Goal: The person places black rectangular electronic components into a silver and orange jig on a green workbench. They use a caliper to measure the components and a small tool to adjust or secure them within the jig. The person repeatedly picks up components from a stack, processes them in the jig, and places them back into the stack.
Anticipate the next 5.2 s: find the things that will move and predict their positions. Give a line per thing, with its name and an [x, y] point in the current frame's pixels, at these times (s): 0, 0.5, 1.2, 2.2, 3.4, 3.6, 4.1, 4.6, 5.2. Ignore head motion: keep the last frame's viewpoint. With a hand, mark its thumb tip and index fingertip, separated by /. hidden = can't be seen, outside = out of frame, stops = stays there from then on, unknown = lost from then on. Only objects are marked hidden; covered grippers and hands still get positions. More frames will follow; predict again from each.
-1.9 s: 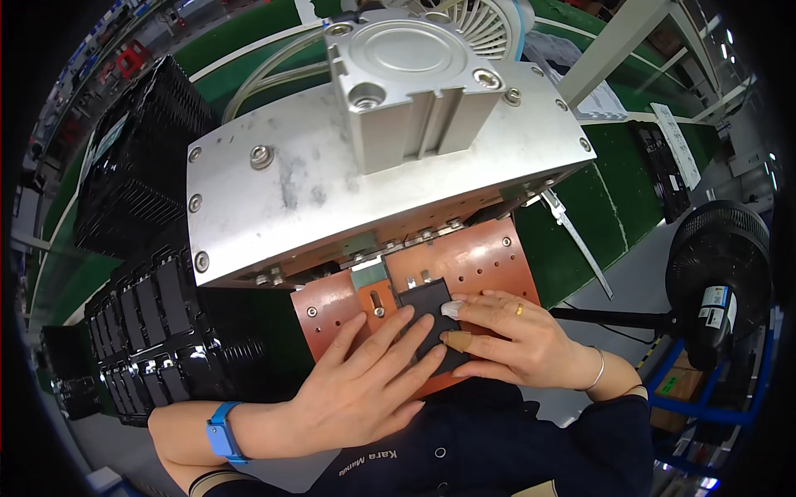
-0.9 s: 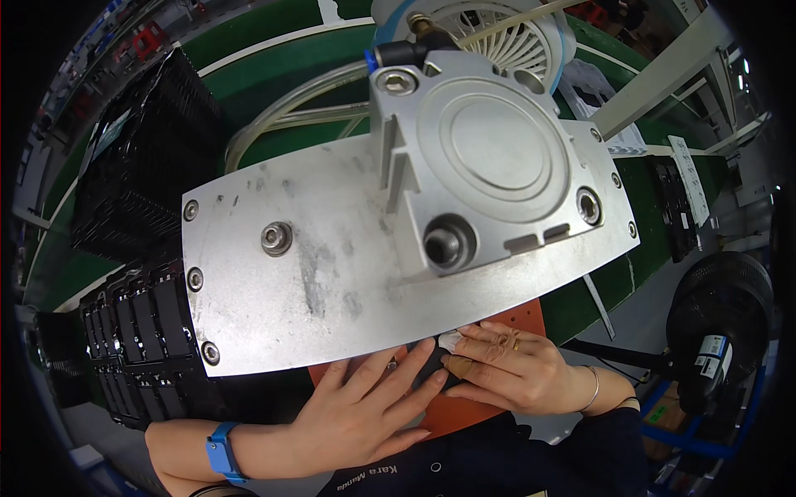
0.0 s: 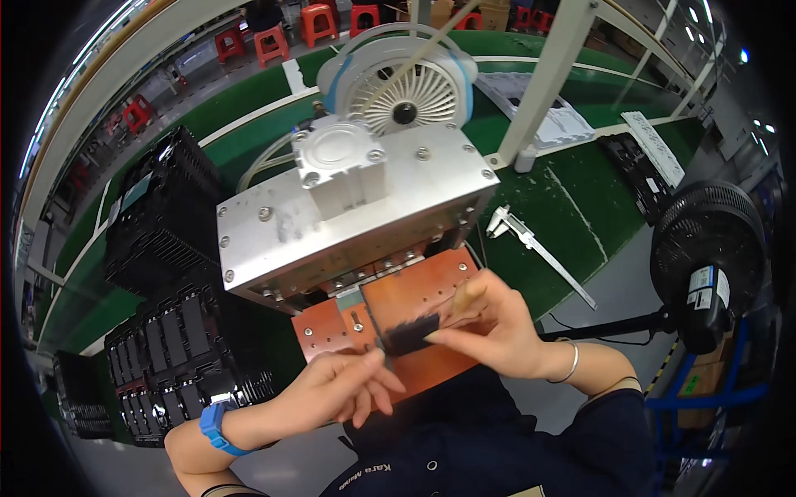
black rectangular battery cell: [410, 335] [346, 345] [340, 346] [338, 348] [338, 344] [337, 344] [313, 351] [237, 393] [237, 386]
silver digital caliper: [536, 247] [542, 251] [504, 274] [469, 295] [463, 306] [460, 306] [534, 240] [553, 237] [535, 259]
left hand: [379, 357]/[396, 391] [361, 340]/[375, 339] [354, 335]/[355, 331] [352, 338]/[350, 328] [349, 333]/[351, 332] [348, 332]/[350, 329] [323, 364]/[307, 361] [256, 422]/[225, 395] [179, 419]/[171, 419]
right hand: [435, 338]/[456, 305] [537, 253]/[541, 222] [501, 300]/[513, 254] [462, 320]/[469, 277] [458, 331]/[463, 287] [455, 329]/[461, 287] [521, 260]/[536, 224] [539, 231]/[550, 219] [466, 327]/[462, 309]

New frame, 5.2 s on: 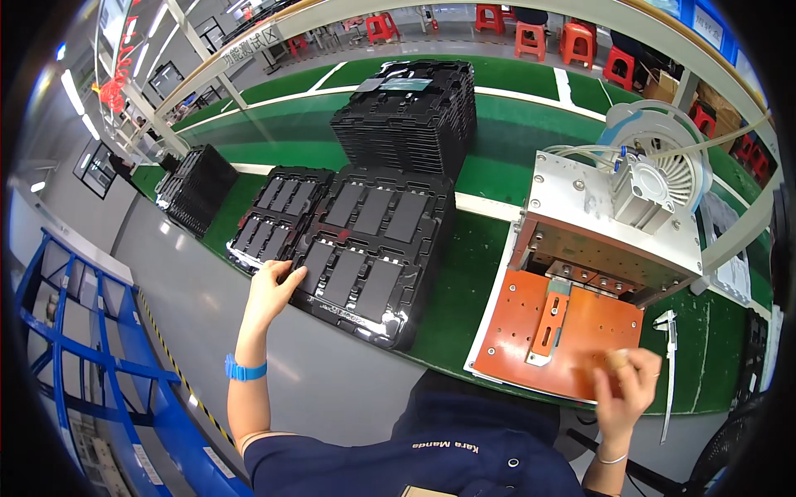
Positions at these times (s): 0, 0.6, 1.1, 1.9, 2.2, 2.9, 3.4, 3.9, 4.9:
black rectangular battery cell: [377, 286] [356, 269] [280, 245] [273, 243] stops
black rectangular battery cell: hidden hidden [408, 219] [406, 219] [422, 216] [422, 210] [565, 348] [563, 354] [558, 356]
black rectangular battery cell: hidden hidden [354, 210] [358, 204] [373, 199] [368, 198] [413, 253] [407, 248] [407, 248]
black plastic tray of cells: [371, 246] [346, 236] [281, 221] [276, 215] stops
left hand: [302, 270]/[289, 265] [270, 242]/[275, 226] [230, 232]/[231, 229] [352, 209]/[330, 205] [370, 203]/[339, 201] [365, 194]/[344, 202] [414, 243]/[388, 254] [508, 414]/[555, 376] [505, 416]/[549, 374]
right hand: [598, 372]/[611, 355] [573, 372]/[585, 358] [573, 369]/[582, 357] [432, 238]/[426, 230] [418, 210]/[419, 208] [416, 210]/[426, 208] [575, 348]/[574, 331] [579, 338]/[580, 322] [553, 398]/[569, 368]

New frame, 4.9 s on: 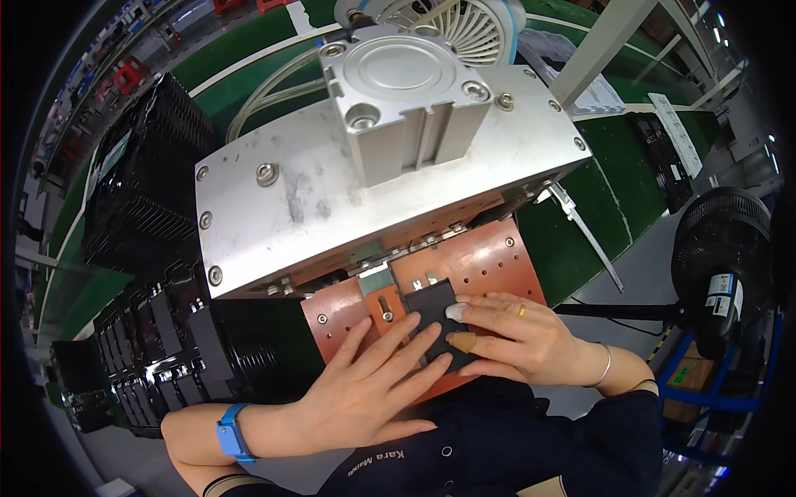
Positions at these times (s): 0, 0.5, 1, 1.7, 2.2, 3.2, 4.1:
black rectangular battery cell: [440, 326] [427, 296] [429, 299] [180, 303] [141, 320] hidden hidden
black rectangular battery cell: [209, 344] [209, 344] [209, 344] [209, 344] [203, 312] [438, 312] [435, 325]
left hand: [432, 426]/[443, 359] [429, 412]/[438, 347] [424, 410]/[435, 354] [165, 331]/[149, 304] [143, 325]/[128, 306] [133, 307]/[125, 288] unknown
right hand: [468, 374]/[460, 340] [455, 344]/[454, 311] [484, 341]/[455, 277] [332, 373]/[318, 358] [211, 343]/[209, 329] [453, 329]/[437, 307] [449, 352]/[468, 328]

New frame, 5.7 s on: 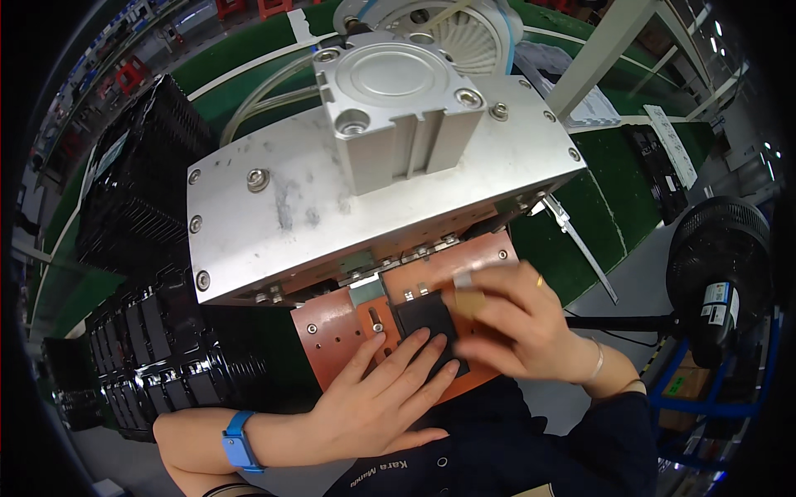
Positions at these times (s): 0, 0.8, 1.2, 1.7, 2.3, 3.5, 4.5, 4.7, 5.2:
black rectangular battery cell: [432, 337] [421, 313] [422, 308] [446, 330] [404, 360] [351, 332] [351, 335] [350, 334] [361, 330]
silver digital caliper: [573, 236] [573, 236] [573, 236] [573, 236] [573, 236] [510, 294] [512, 298] [507, 310] [507, 298]
left hand: [442, 434]/[448, 367] [441, 413]/[425, 349] [439, 410]/[426, 347] [418, 373]/[396, 361] [400, 355]/[415, 360] [370, 325]/[377, 317] [374, 328]/[382, 316] [372, 329]/[381, 317] [385, 324]/[390, 315]
right hand: [458, 342]/[444, 306] [450, 358]/[444, 323] [477, 358]/[448, 306] [469, 336]/[482, 299] [480, 343]/[485, 329] [502, 319]/[521, 272] [502, 321]/[524, 276] [498, 330]/[518, 287] [505, 317]/[525, 273]

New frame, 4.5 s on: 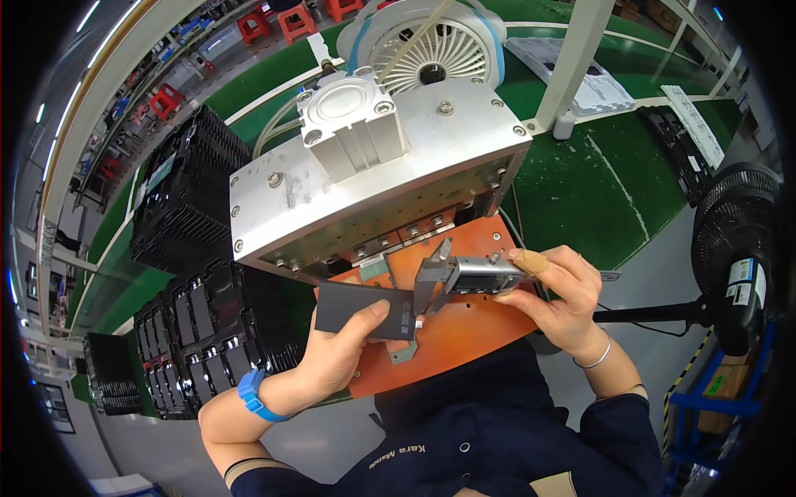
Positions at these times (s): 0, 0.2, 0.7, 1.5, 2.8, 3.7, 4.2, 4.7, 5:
black rectangular battery cell: [364, 312] [363, 312] [367, 309] [226, 299] hidden [223, 301] stops
silver digital caliper: [504, 275] [500, 287] [498, 278] [586, 232] [575, 230] stops
small gray device: [565, 125] [565, 125] [565, 125] [565, 125] [590, 141] [675, 208] [585, 133] [558, 129] [568, 132]
left hand: [380, 303]/[390, 295] [378, 303]/[389, 296] [388, 299]/[397, 294] [249, 314]/[229, 281] outside [584, 202]/[595, 182] outside unknown
right hand: [497, 297]/[509, 252] [494, 306]/[504, 263] [502, 295]/[513, 250] [569, 219]/[580, 207] [576, 128]/[567, 136] [601, 180]/[584, 187] [567, 132]/[564, 125] [552, 127]/[551, 119] [593, 128]/[594, 120]

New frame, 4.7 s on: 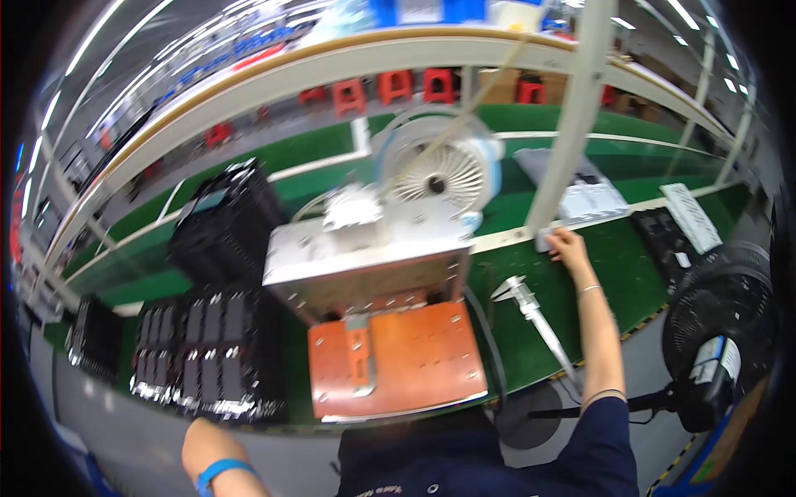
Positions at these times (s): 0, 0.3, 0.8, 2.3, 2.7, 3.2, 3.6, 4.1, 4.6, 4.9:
black rectangular battery cell: [214, 321] [214, 321] [228, 317] [408, 379] stops
right hand: [546, 237]/[548, 229] [584, 238]/[587, 230] [456, 328]/[444, 324] [414, 358]/[398, 340] [414, 353]/[397, 332] [416, 354]/[399, 335] [412, 353]/[401, 335] [418, 349]/[407, 335] [419, 356]/[395, 343] [412, 352]/[388, 337]

